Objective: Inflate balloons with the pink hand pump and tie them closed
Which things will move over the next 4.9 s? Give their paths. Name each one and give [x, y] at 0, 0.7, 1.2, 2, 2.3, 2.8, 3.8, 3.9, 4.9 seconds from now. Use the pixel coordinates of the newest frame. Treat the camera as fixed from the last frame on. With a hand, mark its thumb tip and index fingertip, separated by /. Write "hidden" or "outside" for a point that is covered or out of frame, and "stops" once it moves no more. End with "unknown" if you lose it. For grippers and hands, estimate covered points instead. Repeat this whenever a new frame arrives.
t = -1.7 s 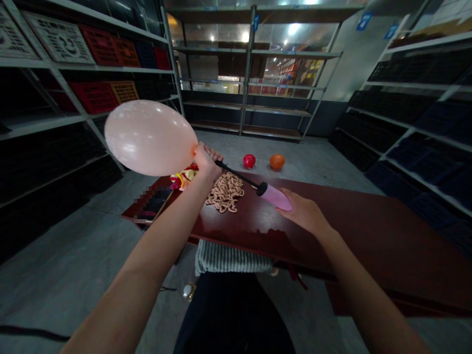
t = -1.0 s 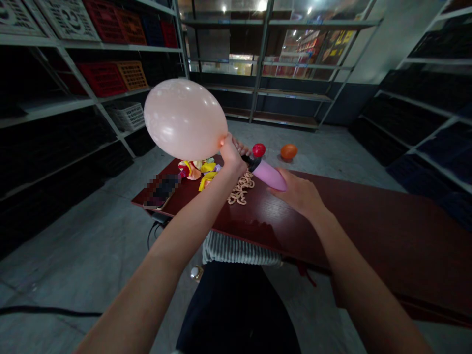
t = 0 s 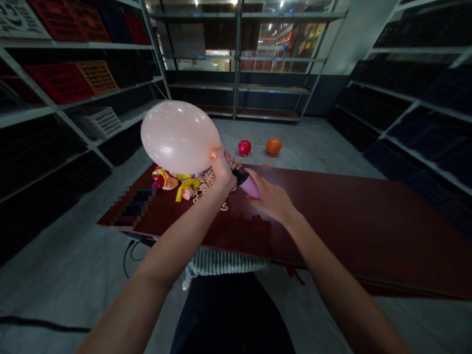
pale pink inflated balloon: hidden hidden [269, 130] [252, 133] [267, 140] [266, 137] [273, 139] [273, 139] [268, 136]
pink hand pump: [248, 184] [248, 194] [257, 190] stops
beige balloon clip: hidden hidden hidden hidden hidden hidden [239, 152] [241, 154] [257, 155]
right hand: [249, 195]/[247, 170] [237, 188]/[235, 177] [253, 166]/[248, 163] [253, 168]/[249, 170] [257, 165]/[253, 167] [259, 165]/[253, 164] [265, 163]/[260, 159] [265, 163]/[260, 159] [264, 157]/[260, 161]

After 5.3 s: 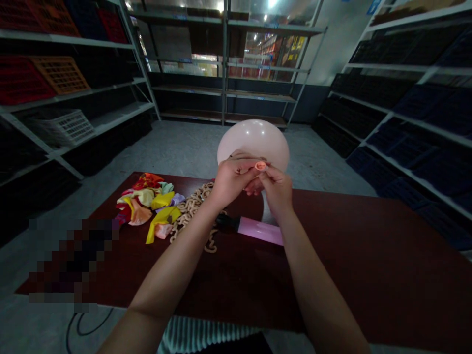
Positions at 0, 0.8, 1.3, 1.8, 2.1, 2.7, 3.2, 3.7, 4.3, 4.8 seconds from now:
pale pink inflated balloon: [254, 148] [245, 139] [262, 133] [256, 135] [250, 148] [276, 127] [278, 123] [268, 126] [239, 112] [263, 122]
beige balloon clip: [251, 170] [255, 156] [256, 162] [259, 157] [261, 155] [258, 160] [253, 166] [255, 161] [260, 167] [263, 172]
left hand: [265, 168]/[272, 167] [253, 154]/[257, 154] [260, 160]/[259, 162] [257, 157]/[258, 158] [257, 157]/[259, 154] [241, 138]/[246, 145] [249, 147]/[256, 149] [254, 149]/[260, 149] [276, 183]/[274, 182] [261, 168]/[257, 171]
right hand: [257, 167]/[250, 177] [257, 152]/[252, 135] [255, 161]/[249, 143] [256, 155]/[257, 152] [259, 154]/[262, 152] [261, 159]/[263, 160] [244, 166]/[238, 164] [251, 161]/[247, 166] [268, 159]/[270, 169] [254, 172]/[260, 181]

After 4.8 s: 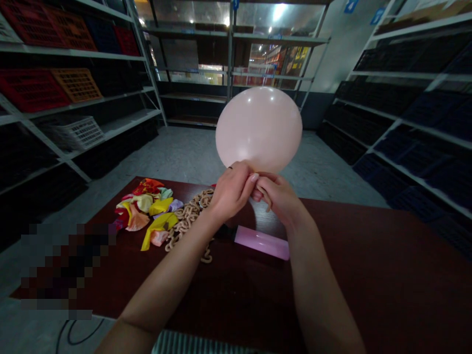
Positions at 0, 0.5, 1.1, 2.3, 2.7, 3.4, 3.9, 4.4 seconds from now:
pale pink inflated balloon: [259, 131] [265, 131] [263, 151] [261, 155] [252, 168] [249, 155] [248, 154] [251, 143]
beige balloon clip: [260, 181] [261, 180] [245, 172] [237, 167] [250, 166] [248, 173] [249, 172] [244, 168]
left hand: [257, 177]/[254, 180] [257, 182]/[260, 175] [244, 161]/[241, 167] [245, 158]/[229, 158] [255, 170]/[245, 165] [248, 173]/[249, 172] stops
right hand: [251, 180]/[256, 190] [260, 171]/[264, 184] [249, 187]/[249, 175] [243, 175]/[243, 179] [255, 165]/[251, 173] [255, 169]/[251, 174] stops

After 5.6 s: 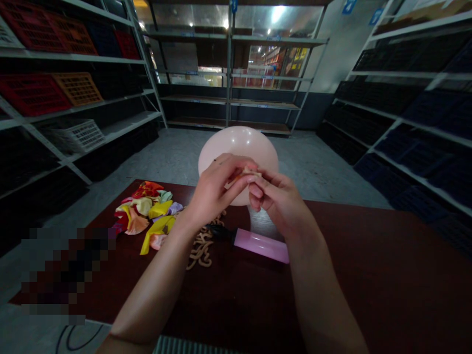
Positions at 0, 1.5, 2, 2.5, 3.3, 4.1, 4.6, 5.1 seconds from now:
pale pink inflated balloon: [238, 157] [258, 152] [263, 156] [263, 161] [232, 178] [263, 159] [261, 157] [263, 161]
beige balloon clip: [251, 173] [249, 166] [251, 170] [249, 173] [251, 170] [225, 168] [230, 171] [214, 172]
left hand: [252, 179]/[254, 168] [248, 164]/[242, 171] [250, 165]/[244, 172] [248, 167]/[240, 177] [249, 176]/[250, 175] [210, 145]/[217, 164] [225, 154]/[234, 165] [197, 143]/[209, 156]
right hand: [250, 175]/[248, 177] [248, 174]/[245, 174] [248, 176]/[245, 173] [249, 177]/[243, 171] [248, 176]/[249, 181] [239, 180]/[235, 180] [241, 180]/[235, 180] [227, 192]/[218, 194]

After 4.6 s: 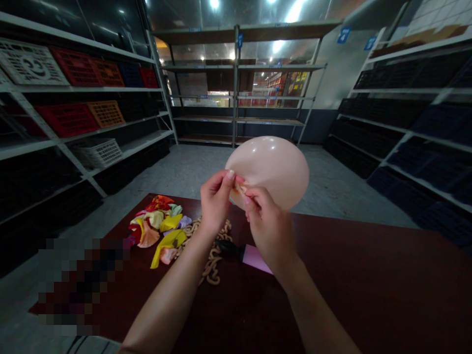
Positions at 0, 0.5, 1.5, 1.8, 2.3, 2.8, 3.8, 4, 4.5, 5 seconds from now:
pale pink inflated balloon: [268, 174] [268, 177] [252, 183] [254, 182] [256, 164] [245, 151] [231, 215] stops
beige balloon clip: [239, 188] [224, 189] [224, 188] [218, 188] [232, 182] [253, 177] hidden hidden hidden hidden
peach uninflated balloon: [148, 235] [148, 235] [148, 235] [148, 235] [148, 235] [148, 235] hidden hidden [148, 238] [182, 243]
left hand: [235, 173]/[242, 182] [210, 163]/[220, 174] [214, 161]/[222, 175] [205, 161]/[213, 173] [214, 169]/[225, 175] [247, 180]/[253, 187] [179, 217]/[189, 214] [154, 235]/[152, 217] [139, 236]/[148, 232] [176, 231]/[183, 247]
right hand: [249, 197]/[243, 196] [236, 207]/[228, 210] [240, 211]/[223, 197] [235, 214]/[218, 200] [249, 201]/[239, 196] [263, 191]/[256, 179] [260, 246]/[261, 235] [257, 267]/[262, 247] [257, 267]/[260, 247] [259, 269]/[265, 248]

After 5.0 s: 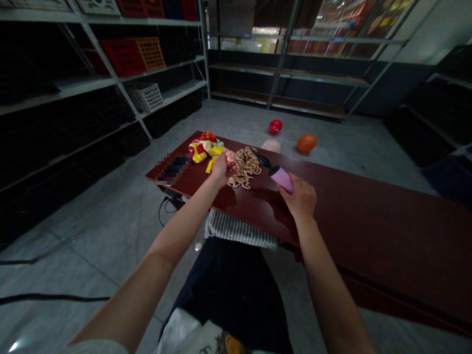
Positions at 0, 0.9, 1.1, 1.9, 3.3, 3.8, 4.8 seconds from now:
pink hand pump: [280, 177] [276, 178] [276, 179] [277, 178] [277, 178] [278, 178] [289, 187]
peach uninflated balloon: [230, 157] [240, 178] [240, 179] [221, 164] [236, 149] [243, 147] [247, 164]
left hand: [227, 149]/[232, 158] [227, 178]/[232, 175] [231, 182]/[229, 180] [224, 167]/[223, 157] [239, 143]/[242, 143] [252, 143]/[254, 147] [259, 160]/[261, 161]
right hand: [281, 185]/[288, 175] [277, 186]/[283, 175] [277, 186]/[283, 176] [277, 186]/[285, 176] [278, 186]/[284, 175] [278, 185]/[284, 174] [293, 189]/[294, 195]

